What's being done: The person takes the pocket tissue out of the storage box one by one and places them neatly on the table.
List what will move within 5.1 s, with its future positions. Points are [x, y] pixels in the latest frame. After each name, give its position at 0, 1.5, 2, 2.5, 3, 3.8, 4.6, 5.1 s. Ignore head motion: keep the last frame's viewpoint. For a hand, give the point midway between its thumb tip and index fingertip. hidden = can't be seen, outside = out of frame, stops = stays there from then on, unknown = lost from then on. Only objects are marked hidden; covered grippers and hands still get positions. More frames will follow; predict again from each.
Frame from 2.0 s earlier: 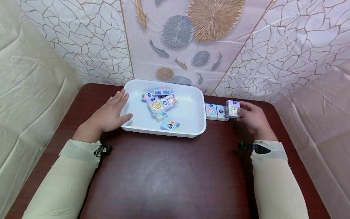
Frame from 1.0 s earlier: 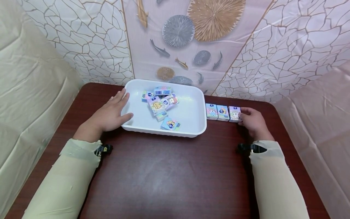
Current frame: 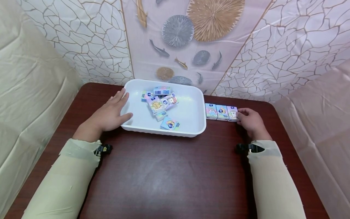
right hand: [240, 111] [241, 107] [237, 103] [221, 101] [205, 105] [189, 109] [175, 116] [172, 119]

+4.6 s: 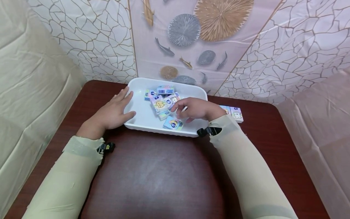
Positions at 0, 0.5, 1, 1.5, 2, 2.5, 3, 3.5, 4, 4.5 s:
blue tissue pack: [173, 124] [173, 124] [173, 124] [173, 124] [174, 124] [177, 121] [186, 117] [200, 113] [212, 113] [222, 110]
right hand: [179, 116] [175, 118] [174, 122] [174, 123] [175, 123] [179, 118] [188, 113] [203, 109] [214, 109] [225, 107]

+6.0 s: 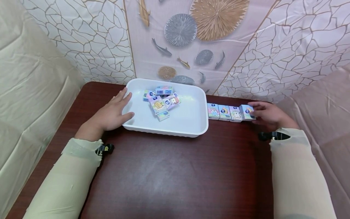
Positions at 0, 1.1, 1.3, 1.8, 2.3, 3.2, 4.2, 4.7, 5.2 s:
right hand: [251, 109] [250, 110] [250, 109] [250, 109] [250, 102] [219, 102] [197, 101] [186, 99] [175, 98]

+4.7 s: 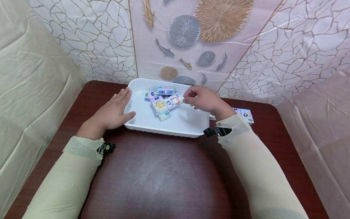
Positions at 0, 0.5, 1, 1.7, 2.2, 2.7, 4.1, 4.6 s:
purple tissue pack with yellow cartoon: [160, 105] [160, 105] [160, 105] [159, 105] [159, 106] [159, 107] [165, 107] [172, 107]
right hand: [187, 100] [177, 98] [168, 97] [163, 101] [163, 102] [163, 104] [169, 104] [177, 104]

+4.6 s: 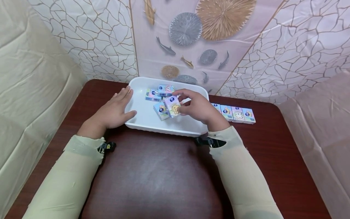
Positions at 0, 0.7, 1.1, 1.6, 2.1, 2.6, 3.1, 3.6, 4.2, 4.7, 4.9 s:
purple tissue pack with yellow cartoon: [173, 106] [185, 108] [194, 110] [208, 111] [219, 114] [229, 115] [244, 115] [257, 114] [262, 116] [261, 116] [259, 117]
right hand: [178, 103] [192, 104] [201, 106] [214, 107] [225, 110] [235, 112] [248, 112] [260, 111] [266, 113] [264, 113] [262, 113]

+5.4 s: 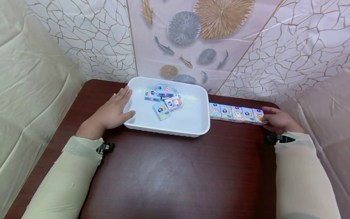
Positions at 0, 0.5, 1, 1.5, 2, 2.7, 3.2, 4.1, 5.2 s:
right hand: [265, 112] [263, 110] [253, 104] [224, 101] [203, 107] [190, 103] [179, 105] [173, 101] [175, 104]

